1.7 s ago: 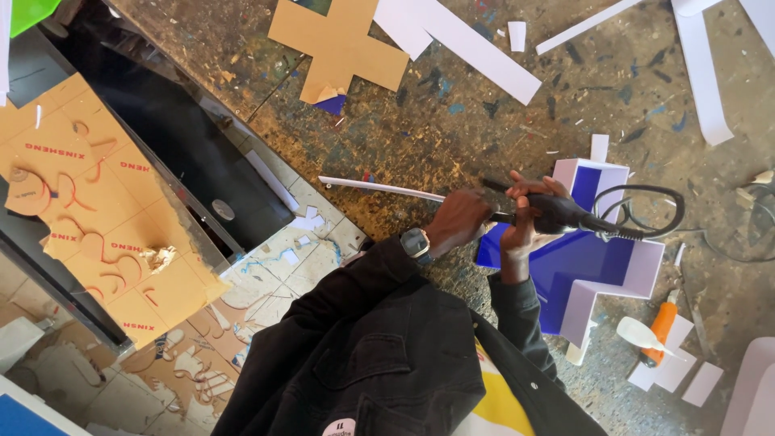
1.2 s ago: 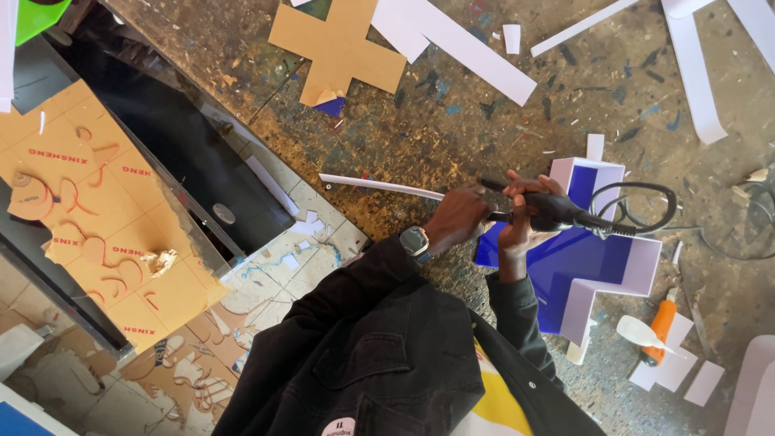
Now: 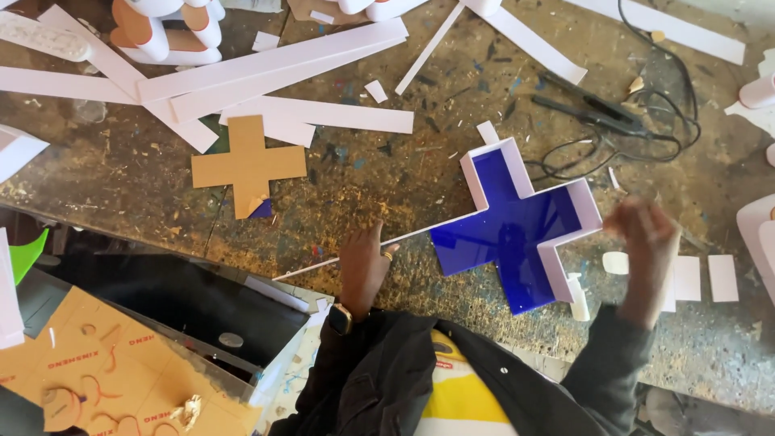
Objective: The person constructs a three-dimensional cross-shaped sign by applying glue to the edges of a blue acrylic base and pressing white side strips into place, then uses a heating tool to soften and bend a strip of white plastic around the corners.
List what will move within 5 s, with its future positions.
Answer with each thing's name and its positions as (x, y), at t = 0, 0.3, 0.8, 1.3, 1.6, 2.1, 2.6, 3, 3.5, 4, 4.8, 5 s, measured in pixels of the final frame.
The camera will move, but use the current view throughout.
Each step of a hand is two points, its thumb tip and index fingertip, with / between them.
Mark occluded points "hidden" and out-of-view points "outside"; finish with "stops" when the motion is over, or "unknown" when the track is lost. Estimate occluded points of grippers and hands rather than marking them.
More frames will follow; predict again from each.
blue cross-shaped sign with white side strip: (513, 226) (515, 222) (480, 220) (472, 245) (477, 244) (465, 235) (452, 212) (442, 202) (438, 196) (437, 197) (437, 202) (439, 205)
left hand: (396, 245)/(379, 223) (387, 242)/(391, 235) (397, 204)/(394, 203) (405, 196)/(403, 197) (409, 191)/(409, 196) (407, 193)/(404, 196) (400, 206)/(399, 202) (400, 210)/(399, 198) (403, 212)/(401, 200) (401, 212)/(400, 200) stops
right hand: (631, 200)/(613, 213) (535, 270)/(546, 268) (471, 283)/(480, 284) (430, 306)/(441, 310) (436, 312)/(433, 323) (438, 161)/(443, 166) (443, 154)/(441, 158) (440, 151)/(436, 164) (436, 141)/(438, 161) (437, 146)/(436, 169) (445, 159)/(434, 170) (445, 159)/(434, 169)

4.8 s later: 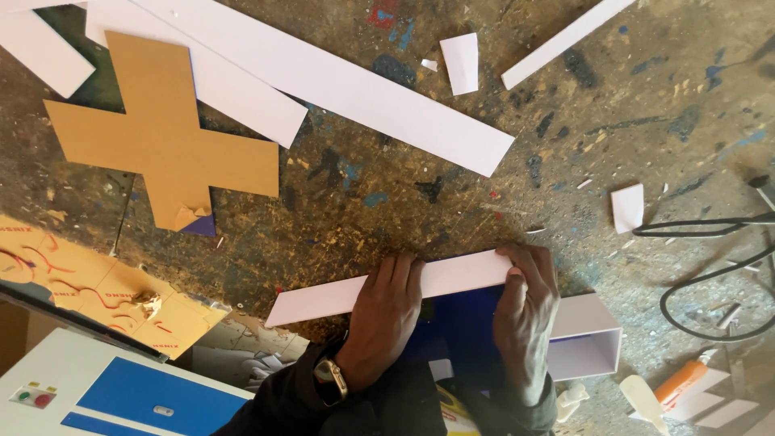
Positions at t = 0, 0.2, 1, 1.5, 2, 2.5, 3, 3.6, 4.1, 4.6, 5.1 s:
blue cross-shaped sign with white side strip: (472, 333) (472, 338) (488, 345) (486, 317) (494, 333) (488, 334) (490, 336) (488, 334) (490, 337) (491, 331) (484, 329)
white squeeze glue bottle: (642, 398) (642, 398) (642, 398) (658, 407) (476, 331) (484, 309) (485, 318) (471, 330) (453, 345) (453, 344) (530, 433)
left hand: (414, 279)/(420, 261) (413, 278)/(420, 265) (413, 268)/(417, 265) (419, 249)/(412, 245) (424, 267)/(415, 262) (425, 267)/(414, 261) (418, 268)/(414, 263) (422, 267)/(414, 261) (424, 269)/(414, 264) (424, 266)/(416, 260) (427, 260)/(414, 253)
right hand: (522, 272)/(495, 255) (523, 273)/(497, 257) (601, 431)/(592, 413) (655, 405)/(651, 410) (480, 335)/(463, 324) (481, 307)/(461, 307) (481, 313)/(463, 314) (464, 327)/(453, 323) (444, 341)/(436, 336) (444, 336)/(436, 333) (519, 432)/(527, 401)

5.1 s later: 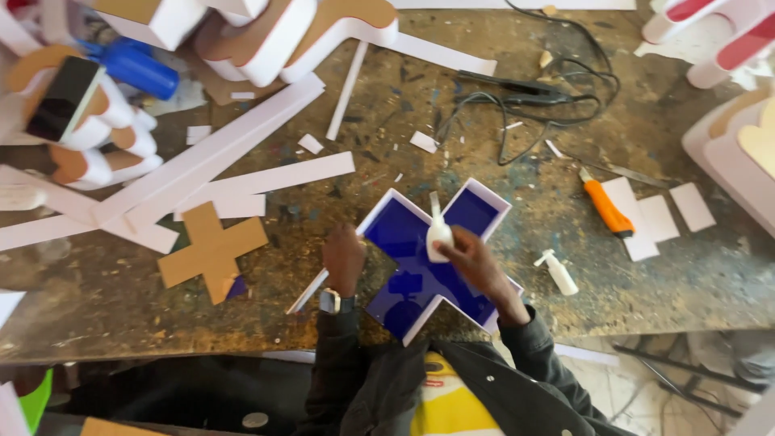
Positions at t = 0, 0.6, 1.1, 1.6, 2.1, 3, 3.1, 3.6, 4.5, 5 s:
white squeeze glue bottle: (438, 239) (529, 208) stops
small white spray bottle: (559, 275) (559, 275) (513, 253) (428, 234) (426, 244) (557, 242) stops
left hand: (358, 235)/(351, 238) (348, 238)/(346, 225) (352, 240)/(346, 235) (355, 240)/(346, 232) (356, 239)/(348, 234) (357, 239)/(346, 234) (356, 240)/(347, 234) (360, 239)/(354, 232) (365, 235)/(363, 227) (366, 233)/(363, 226)
right hand: (435, 244)/(439, 237) (547, 253)/(562, 242) (492, 248)/(498, 239) (423, 213)/(425, 248) (422, 226)/(425, 256) (525, 247)/(539, 244) (488, 240)/(499, 241) (483, 239)/(490, 241) (488, 237)/(496, 243) (490, 237)/(503, 233)

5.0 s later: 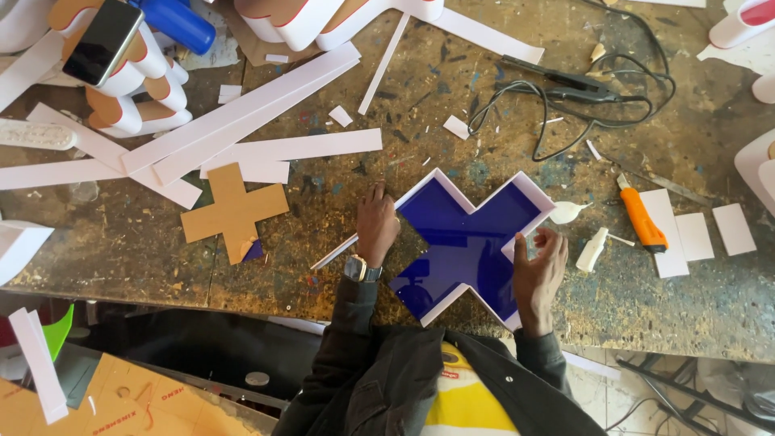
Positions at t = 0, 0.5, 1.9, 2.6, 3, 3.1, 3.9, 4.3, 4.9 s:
blue cross-shaped sign with white side strip: (470, 246) (471, 248) (463, 247) (470, 247) (468, 244) (467, 247) (458, 236) stops
black corded heating iron: (567, 84) (567, 84) (555, 88) (578, 15) (499, 124) (479, 163) (430, 192) (423, 191) (415, 180)
right hand: (518, 236)/(532, 233) (417, 282)/(407, 263) (561, 65)/(573, 85) outside (466, 113)/(467, 109) (451, 146)/(453, 144) (401, 191)/(404, 181) (392, 190)/(397, 180) (381, 182)/(386, 170)

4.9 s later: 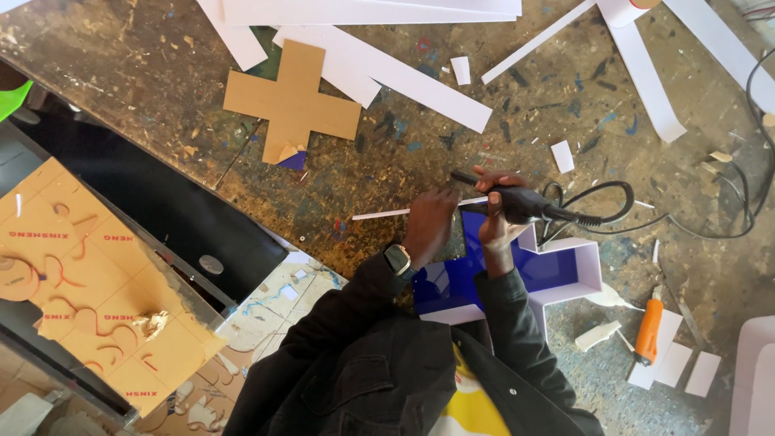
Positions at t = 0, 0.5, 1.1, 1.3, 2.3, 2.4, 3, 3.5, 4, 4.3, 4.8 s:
left hand: (450, 207)/(456, 205) (462, 210)/(464, 206) (462, 208)/(465, 206) (458, 208)/(462, 205) (454, 220)/(461, 209) stops

